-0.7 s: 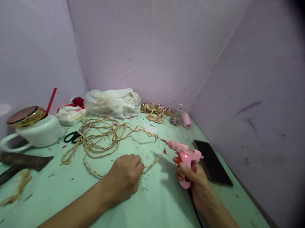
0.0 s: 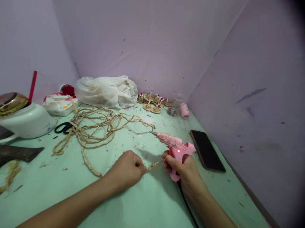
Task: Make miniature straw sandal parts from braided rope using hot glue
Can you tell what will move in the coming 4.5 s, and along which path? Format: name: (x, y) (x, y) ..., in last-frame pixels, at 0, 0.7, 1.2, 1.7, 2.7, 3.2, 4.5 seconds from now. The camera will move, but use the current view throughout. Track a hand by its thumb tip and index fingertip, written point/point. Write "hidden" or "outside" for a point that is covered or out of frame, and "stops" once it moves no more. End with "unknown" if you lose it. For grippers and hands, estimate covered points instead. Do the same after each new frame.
pink hot glue gun: (178, 152) (175, 175) (172, 176) (181, 166) (176, 167) (179, 165) (154, 165)
left hand: (143, 170)/(138, 177) (135, 167)/(134, 170) (135, 168)/(134, 171) (134, 153)/(141, 149) (145, 154)/(146, 157) (128, 138)/(128, 144) (139, 154)/(141, 163)
right hand: (165, 154)/(165, 156) (175, 181)/(170, 187) (173, 184)/(169, 181) (187, 166)/(172, 181) (177, 162)/(170, 179) (180, 158)/(172, 171) (153, 156)/(155, 183)

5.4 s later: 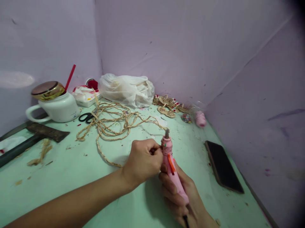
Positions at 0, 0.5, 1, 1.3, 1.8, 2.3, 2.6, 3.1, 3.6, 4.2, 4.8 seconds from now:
pink hot glue gun: (172, 168) (174, 164) (164, 168) (163, 169) (166, 167) (167, 168) (165, 170) (168, 168) (168, 172) (174, 171) (183, 155)
left hand: (157, 150)/(159, 157) (155, 150)/(160, 158) (170, 151)/(171, 158) (162, 154)/(164, 159) (163, 151)/(172, 155) (156, 153)/(163, 162) (153, 161)/(154, 165) (149, 147)/(150, 152) (159, 159)/(157, 165) (145, 142)/(146, 147) (143, 135)/(137, 147)
right hand: (169, 159)/(165, 172) (170, 171)/(178, 184) (160, 169)/(171, 187) (160, 167)/(166, 184) (161, 167)/(171, 186) (166, 169)/(172, 184) (163, 166)/(165, 187) (169, 170)/(174, 187) (166, 163)/(164, 181) (175, 160)/(164, 178) (181, 162)/(176, 158)

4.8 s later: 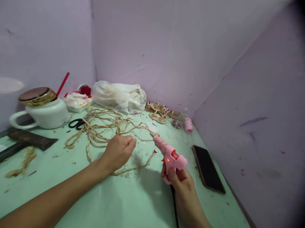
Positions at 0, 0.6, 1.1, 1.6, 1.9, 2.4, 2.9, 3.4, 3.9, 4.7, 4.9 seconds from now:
pink hot glue gun: (170, 160) (152, 167) (150, 168) (152, 165) (150, 164) (152, 167) (153, 168) (154, 168) (152, 165) stops
left hand: (134, 142)/(127, 153) (135, 146)/(138, 150) (142, 150)/(147, 154) (152, 162)/(149, 161) (157, 175)/(153, 172) (155, 177)/(153, 177) (156, 174)/(153, 182) (156, 176)/(152, 182) (155, 176)/(153, 176) (154, 177)/(150, 180) (153, 176)/(148, 179)
right hand: (168, 167)/(164, 163) (167, 170)/(158, 162) (165, 171)/(155, 164) (167, 170)/(159, 163) (162, 174)/(157, 162) (165, 155)/(161, 156) (160, 159)/(155, 164) (161, 157)/(160, 164) (166, 153)/(164, 167) (156, 154)/(154, 162) (157, 156)/(152, 155)

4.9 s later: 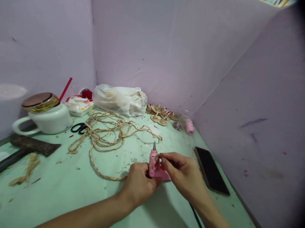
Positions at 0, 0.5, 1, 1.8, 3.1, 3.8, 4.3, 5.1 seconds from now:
pink hot glue gun: (156, 170) (155, 167) (155, 166) (154, 165) (156, 168) (193, 163) (183, 162) (170, 161)
left hand: (158, 179)/(154, 183) (160, 179)/(159, 184) (157, 181)/(158, 183) (158, 177)/(155, 180) (162, 175)/(157, 178) (139, 171)/(144, 174) (143, 178)/(146, 182) (147, 169)/(149, 172)
right hand: (162, 159)/(157, 158) (158, 155)/(158, 165) (156, 155)/(156, 157) (159, 158)/(155, 156) (166, 178)/(162, 164) (193, 166)/(182, 164) unknown

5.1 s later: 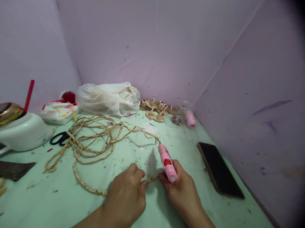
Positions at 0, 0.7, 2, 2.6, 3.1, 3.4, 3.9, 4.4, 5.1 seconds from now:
pink hot glue gun: (168, 166) (182, 189) (176, 191) (177, 188) (179, 190) (183, 189) (191, 182) (190, 182) (187, 182)
left hand: (140, 180)/(144, 182) (137, 173)/(139, 175) stops
right hand: (164, 174)/(164, 170) (187, 194)/(172, 202) (179, 199)/(173, 211) (180, 195)/(178, 216) (183, 198)/(183, 222) (189, 197)/(181, 209) (198, 194)/(196, 210) (194, 191)/(195, 210) (191, 190)/(191, 209)

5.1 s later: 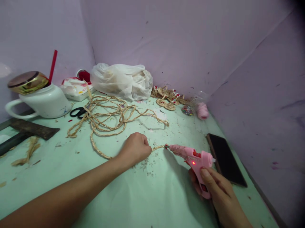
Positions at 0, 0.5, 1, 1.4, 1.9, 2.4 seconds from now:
right hand: (199, 167)/(196, 183) (199, 166)/(192, 175) (197, 167)/(193, 181) (200, 165)/(188, 171) (199, 166)/(189, 174) (200, 168)/(191, 171)

